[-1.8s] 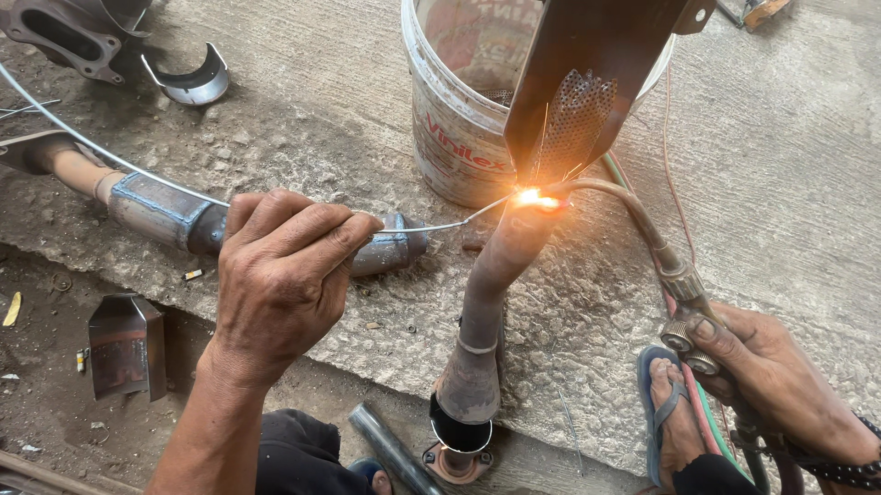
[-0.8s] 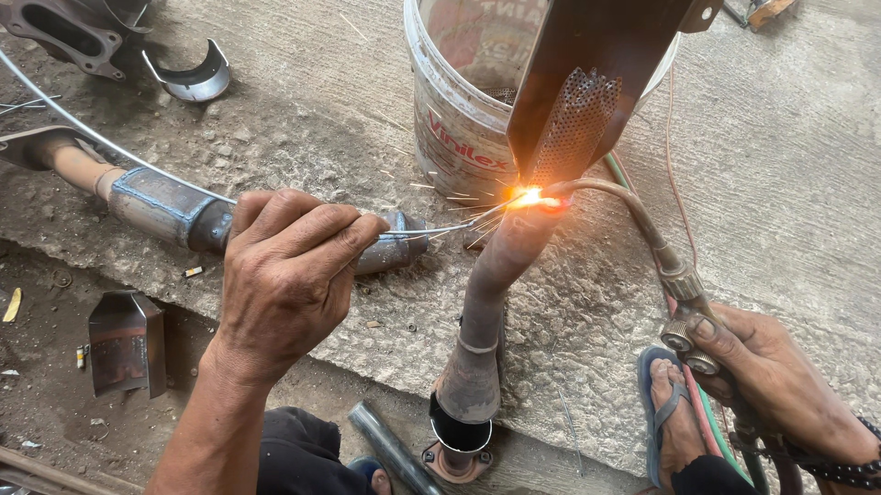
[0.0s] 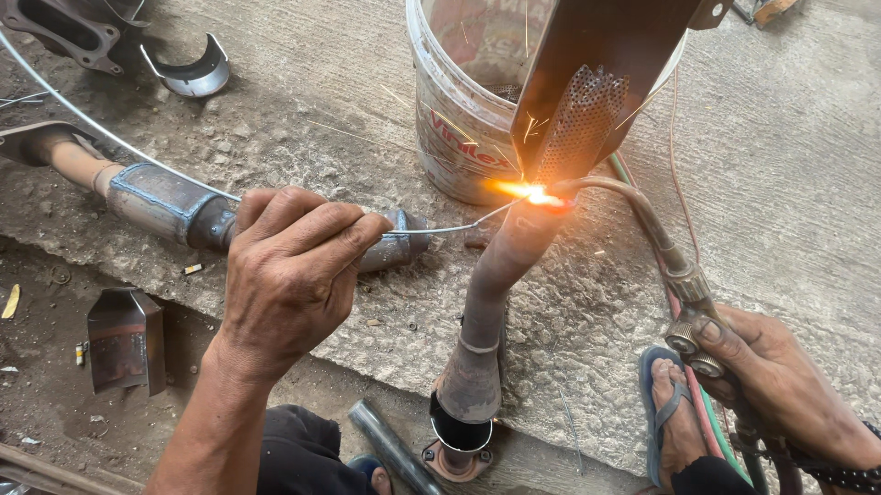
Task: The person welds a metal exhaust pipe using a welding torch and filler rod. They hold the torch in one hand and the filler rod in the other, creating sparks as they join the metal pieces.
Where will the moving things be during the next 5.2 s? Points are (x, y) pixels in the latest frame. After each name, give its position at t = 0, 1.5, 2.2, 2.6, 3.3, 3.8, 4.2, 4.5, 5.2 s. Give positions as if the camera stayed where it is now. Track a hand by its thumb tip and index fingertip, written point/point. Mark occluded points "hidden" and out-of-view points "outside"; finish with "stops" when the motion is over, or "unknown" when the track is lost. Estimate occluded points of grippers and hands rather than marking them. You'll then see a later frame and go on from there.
thin metal filler rod: (391, 232) (355, 190) (355, 196) (360, 195) (361, 193) (359, 192) (363, 192) stops
left hand: (354, 222)/(385, 227) (325, 205)/(350, 177) (346, 202)/(351, 191) (353, 199)/(358, 194) (352, 195)/(359, 190) (352, 196)/(360, 188) stops

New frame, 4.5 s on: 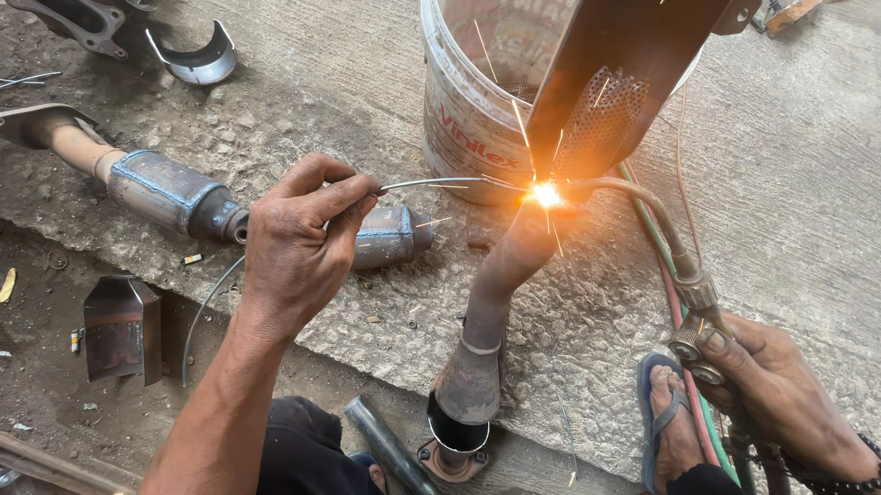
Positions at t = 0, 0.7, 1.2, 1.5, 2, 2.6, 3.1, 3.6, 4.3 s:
right hand: (696, 335)/(686, 365) (695, 335)/(686, 366) (695, 337)/(676, 360) (695, 335)/(676, 358) (694, 332)/(681, 357) (687, 332)/(664, 351) (691, 330)/(674, 357) (687, 331)/(664, 347) (691, 331)/(661, 338)

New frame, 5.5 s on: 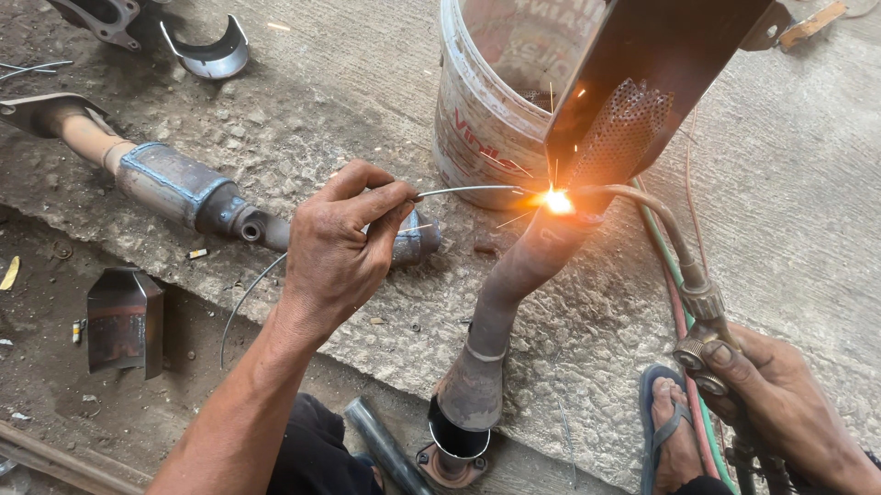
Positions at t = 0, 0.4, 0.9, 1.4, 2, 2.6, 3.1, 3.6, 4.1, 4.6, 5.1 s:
gas welding torch: (703, 304) (701, 304) (698, 303) (696, 302) (694, 300) (695, 299) (696, 299) (698, 301) (738, 321) (794, 349) (803, 308)
thin metal filler rod: (418, 195) (420, 196) (421, 198) (424, 199) (424, 200) (426, 198) (430, 201) (433, 202) (396, 192) (370, 198) (365, 177)
left hand: (409, 198)/(419, 192) (410, 198)/(421, 195) (410, 201)/(421, 195) (411, 202)/(424, 196) (410, 205)/(422, 197) (410, 204)/(423, 199) (411, 206)/(428, 201) (416, 207)/(430, 203) (386, 200)/(396, 185) (347, 218)/(367, 191) (346, 202)/(360, 169)
right hand: (706, 349)/(683, 363) (703, 347)/(678, 365) (697, 346)/(682, 371) (698, 345)/(680, 366) (697, 342)/(674, 361) (695, 341)/(677, 365) (695, 340)/(680, 368) (701, 346)/(672, 352) (752, 371)/(715, 393) (759, 456)/(775, 381) (815, 394)/(796, 334)

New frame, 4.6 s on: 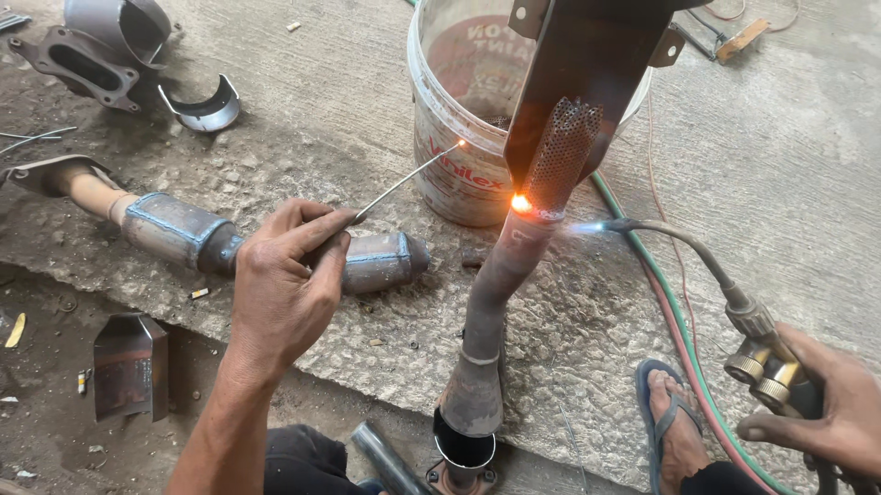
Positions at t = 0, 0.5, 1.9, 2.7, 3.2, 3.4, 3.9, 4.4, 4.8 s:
gas welding torch: (750, 318) (749, 278) (718, 165) (682, 176) (677, 155) stops
thin metal filler rod: (359, 214) (353, 198) (448, 331) (488, 307) (489, 315) (485, 317) (489, 314) (493, 310) (485, 312)
left hand: (341, 232)/(356, 209) (339, 220)/(348, 192) (453, 355)/(456, 324) (495, 320)/(500, 290) (495, 325)/(489, 309) stops
right hand: (735, 420)/(741, 350) (770, 353)/(748, 303) (740, 184)/(792, 236) (710, 190)/(754, 243) (718, 178)/(779, 220) (712, 182)/(767, 221) (726, 187)/(773, 228) (720, 179)/(767, 222) (725, 181)/(769, 218)

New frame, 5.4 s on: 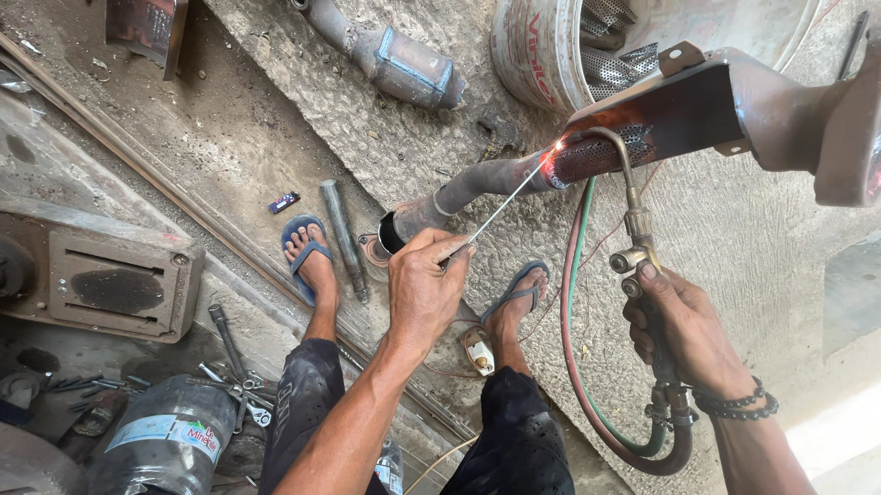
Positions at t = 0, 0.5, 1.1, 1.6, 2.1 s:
thin metal filler rod: (471, 239) (473, 240) (473, 242) (471, 242) (456, 262)
left hand: (470, 249)/(472, 237) (471, 248)/(474, 237) (472, 249)/(476, 238) (472, 249)/(474, 239) (455, 267)/(459, 258)

